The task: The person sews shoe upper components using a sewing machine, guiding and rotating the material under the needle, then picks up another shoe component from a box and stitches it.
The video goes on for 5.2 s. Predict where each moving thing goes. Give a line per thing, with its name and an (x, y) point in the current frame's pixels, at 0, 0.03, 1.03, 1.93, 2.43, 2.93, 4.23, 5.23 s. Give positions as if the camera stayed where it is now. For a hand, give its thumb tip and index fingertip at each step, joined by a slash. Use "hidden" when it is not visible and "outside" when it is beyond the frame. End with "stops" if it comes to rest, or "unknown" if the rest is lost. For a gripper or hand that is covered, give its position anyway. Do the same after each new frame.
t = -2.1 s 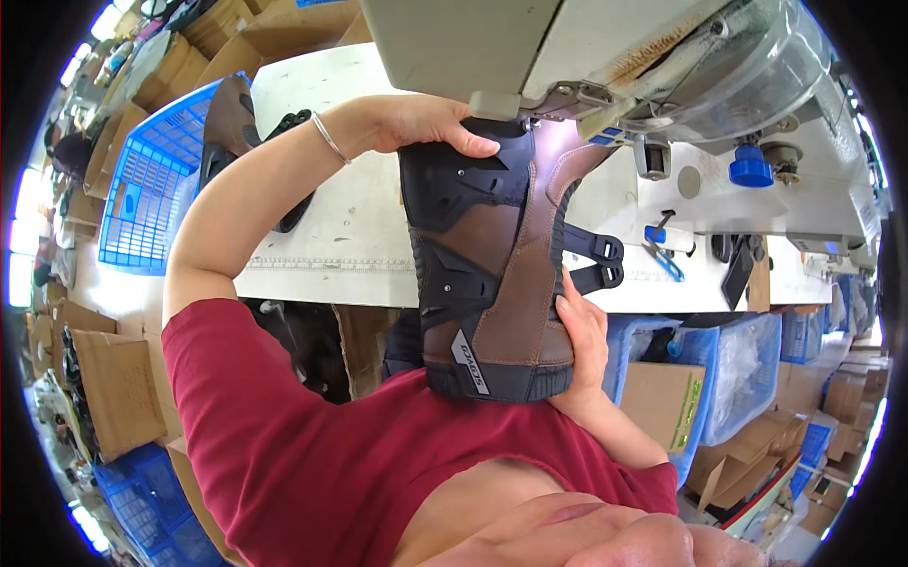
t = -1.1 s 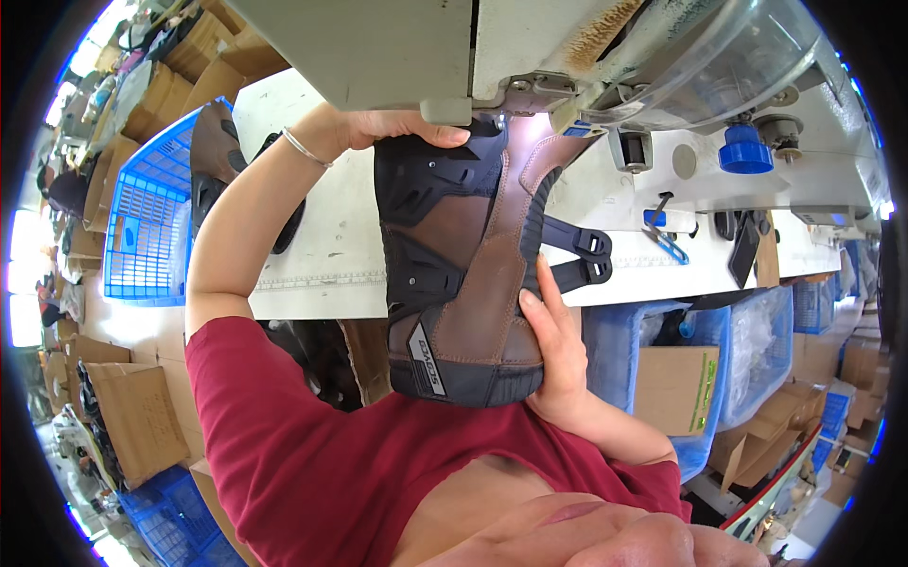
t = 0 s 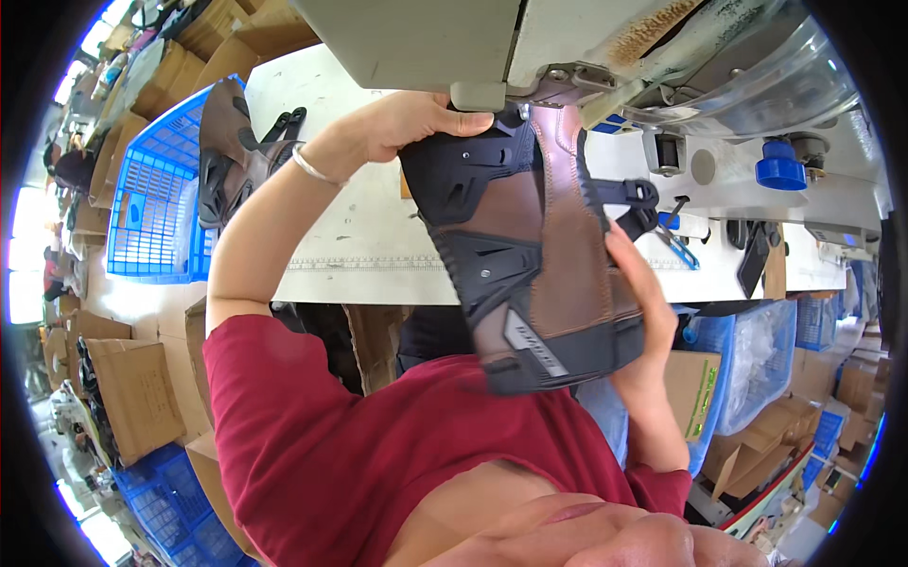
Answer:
brown and black boot upper: (525, 234) (531, 234) (546, 222) (560, 213) (567, 202) (573, 188) (569, 172) (551, 167)
left hand: (494, 121)/(494, 116) (495, 119)/(496, 116) (494, 111)/(501, 100) (492, 103)/(496, 91) (478, 90)/(486, 86) (474, 94)/(491, 87) (472, 110)/(494, 107) (469, 123)/(486, 116)
right hand: (587, 301)/(607, 242) (597, 296)/(616, 239) (619, 264)/(632, 214) (625, 236)/(637, 183) (640, 220)/(648, 162) (687, 190)/(686, 149) (682, 214)/(692, 183) (696, 156)/(706, 141)

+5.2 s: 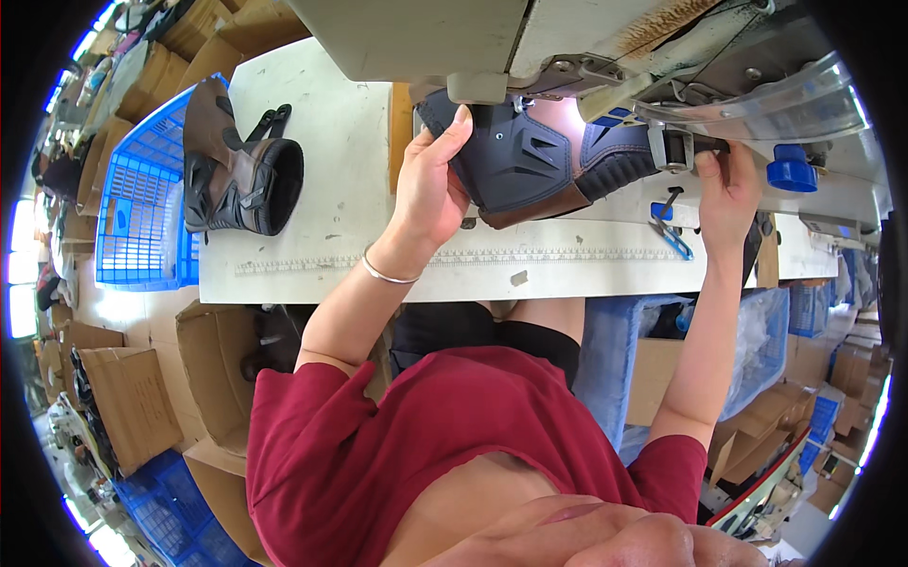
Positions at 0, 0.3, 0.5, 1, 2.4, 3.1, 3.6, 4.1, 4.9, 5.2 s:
brown and black boot upper: (546, 159) (529, 153) (490, 161) (489, 165) (464, 145) (463, 145) (465, 144) (498, 169) (497, 147) (499, 149)
left hand: (462, 115)/(479, 108) (469, 173)/(480, 205) (423, 144)/(404, 120) (466, 124)/(468, 107) (474, 180)/(495, 156) (476, 175)/(494, 156) (467, 163)/(485, 142) (429, 128)/(473, 112) (492, 251)/(514, 212) (483, 249)/(521, 218)
right hand: (692, 148)/(702, 132) (682, 76)/(690, 66) (655, 133)/(664, 120) (505, 176)/(495, 200) (591, 144)/(573, 140) (592, 134)/(579, 140) (588, 147)/(578, 143) (566, 162)/(553, 179) (595, 158)/(573, 128) (594, 153)/(573, 120)

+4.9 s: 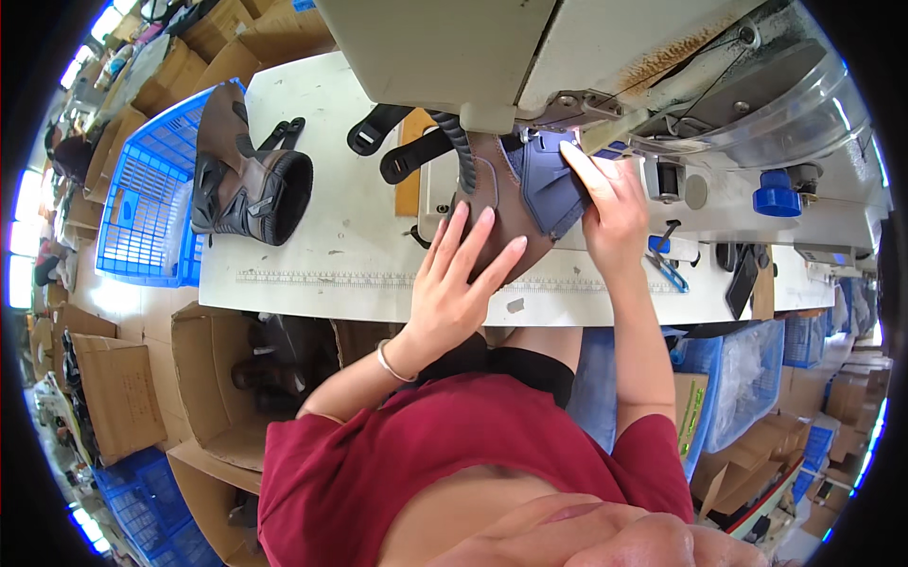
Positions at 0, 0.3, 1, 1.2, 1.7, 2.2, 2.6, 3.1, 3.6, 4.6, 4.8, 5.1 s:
brown and black boot upper: (504, 177) (506, 180) (511, 173) (513, 169) (515, 167) (518, 167) (515, 159) (520, 152) (523, 146) (387, 191) (392, 203) (406, 193)
left hand: (493, 277)/(517, 240) (484, 275)/(522, 247) (476, 247)/(516, 224) (480, 245)/(522, 216) (473, 228)/(529, 207) (457, 211)/(515, 195) (439, 198)/(496, 185) (449, 177)/(498, 168) (451, 155)/(495, 148) (412, 318)/(413, 268) (373, 263)/(404, 217) (386, 243)/(426, 204)
right hand: (596, 192)/(577, 162) (596, 187)/(577, 154) (581, 168)/(588, 157) (585, 167)/(593, 157) (592, 167)/(594, 157) (596, 177)/(599, 154) (594, 185)/(601, 167) (591, 169)/(607, 155) (596, 164)/(606, 154) (470, 208)/(457, 198) (495, 216)/(479, 202) (510, 210)/(490, 196)

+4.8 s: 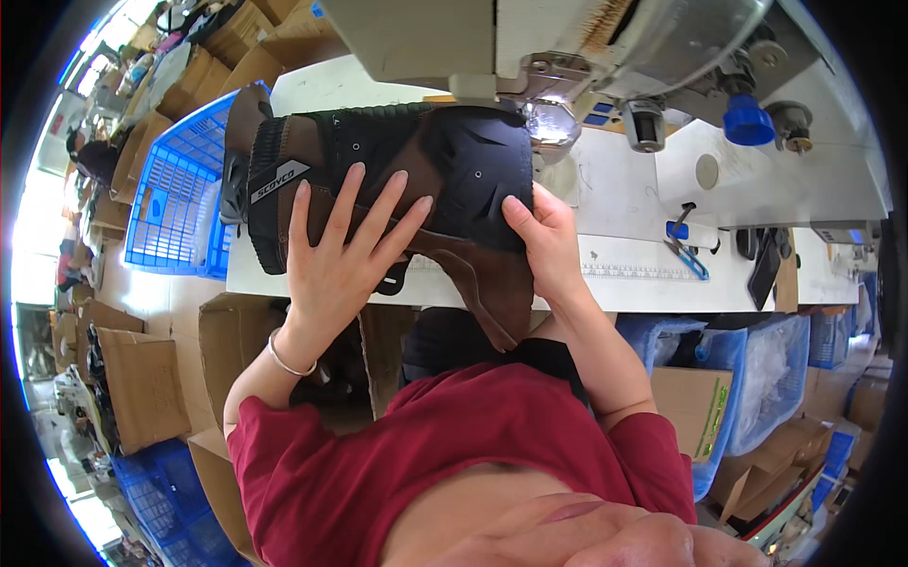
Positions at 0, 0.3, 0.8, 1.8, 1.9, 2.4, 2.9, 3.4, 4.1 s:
brown and black boot upper: (404, 184) (417, 175) (419, 183) (435, 179) (430, 170) (455, 159) (464, 157) (477, 153) (431, 289)
left hand: (388, 242)/(416, 196) (400, 222)/(436, 183) (406, 232)/(435, 195) (399, 222)/(440, 170) (396, 220)/(441, 160) (399, 174)/(440, 114) (408, 135)/(402, 88) (405, 142)/(408, 94) (262, 180)/(270, 138)
right hand: (504, 195)/(489, 184) (519, 189)/(500, 177) (521, 198)/(503, 184) (535, 256)/(520, 264) (532, 248)/(516, 258) (523, 204)/(503, 211) (524, 146)/(509, 157) (523, 227)/(524, 204) (456, 295)/(480, 278)

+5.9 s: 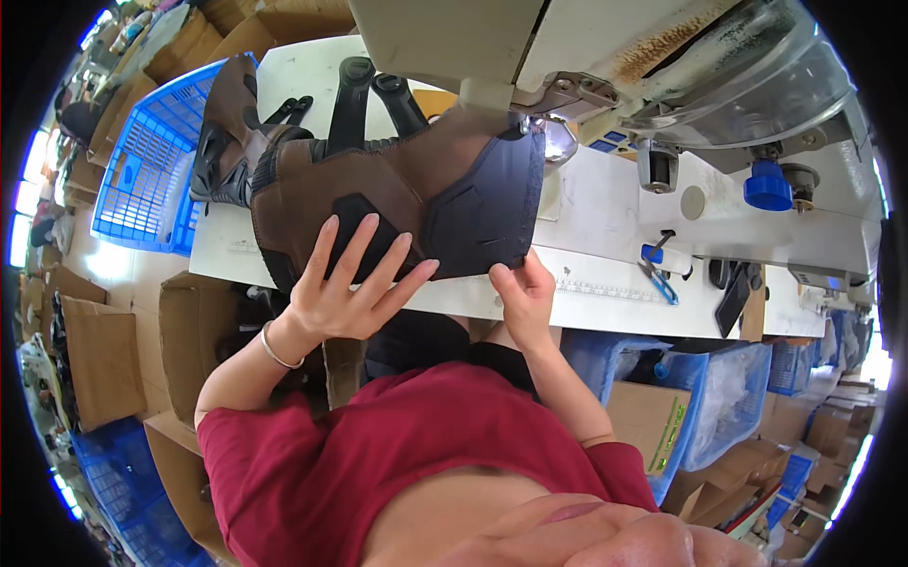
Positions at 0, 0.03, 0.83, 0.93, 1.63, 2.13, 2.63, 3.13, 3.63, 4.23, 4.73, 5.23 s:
brown and black boot upper: (404, 201) (404, 201) (407, 157) (406, 150) (427, 124) (413, 105) (96, 382) hidden hidden hidden hidden hidden
brown and black boot upper: (231, 142) (231, 142) (231, 142) (231, 142) (231, 142) (231, 142) (231, 142) (229, 160) (276, 272) (416, 318) (473, 335) (446, 260)
left hand: (406, 271)/(424, 255) (408, 274)/(425, 257) (396, 209)/(426, 191) (393, 194)/(423, 178) (401, 142)/(434, 108) (400, 115)/(458, 96) (104, 407)/(78, 379) (287, 172)/(269, 137) (306, 349)/(314, 342) (430, 322)/(433, 254) (495, 305)/(486, 285) (504, 126)/(491, 134)
right hand: (489, 264)/(486, 249) (489, 269)/(486, 254) (507, 203)/(500, 192) (505, 191)/(497, 182) (489, 395)/(488, 399) (496, 413)/(489, 408) (476, 404)/(465, 394) (488, 409)/(479, 394) (475, 287)/(475, 250) (484, 308)/(513, 312) (529, 256)/(518, 265) (564, 146)/(610, 154)

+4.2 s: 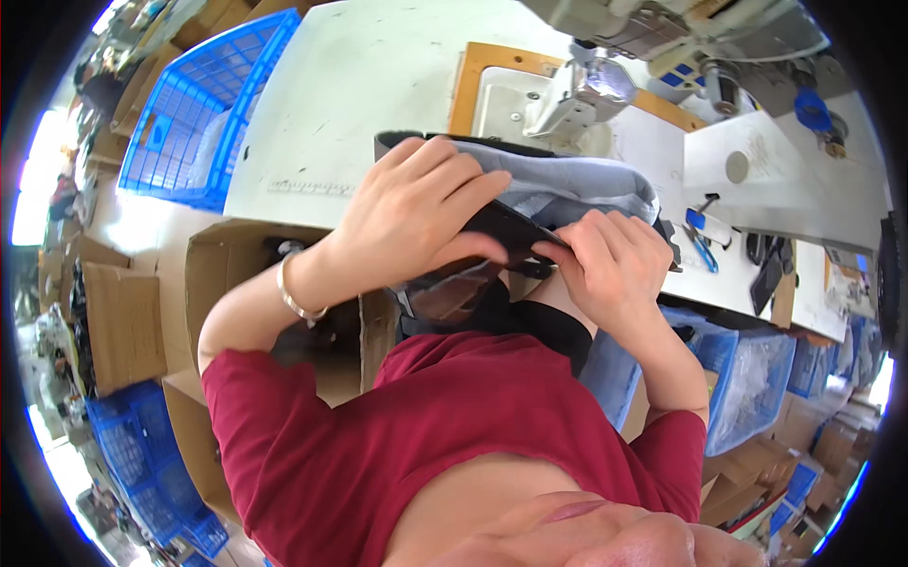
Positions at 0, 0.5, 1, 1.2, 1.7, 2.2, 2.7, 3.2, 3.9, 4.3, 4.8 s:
brown and black boot upper: (497, 227) (539, 263) (509, 190) (514, 191) (511, 201) (507, 209) (511, 211) (511, 217) (524, 201) (605, 199) (551, 178)
left hand: (493, 252)/(500, 182) (553, 243)/(545, 223) (566, 71)/(551, 79) (551, 77)/(544, 63) (560, 81)/(561, 74) (561, 79)/(568, 64) (564, 75)/(568, 66) (558, 82)/(559, 65) (539, 82)/(540, 57) (553, 97)/(566, 119) (554, 91)/(570, 75)
right hand: (548, 241)/(578, 244) (588, 196)/(573, 210) (621, 95)/(661, 110) (614, 114)/(632, 88) (622, 117)/(615, 101) (633, 116)/(623, 111) (639, 116)/(630, 109) (644, 114)/(639, 106) (636, 152)/(638, 122) (620, 301)/(664, 225) (579, 270)/(600, 239)

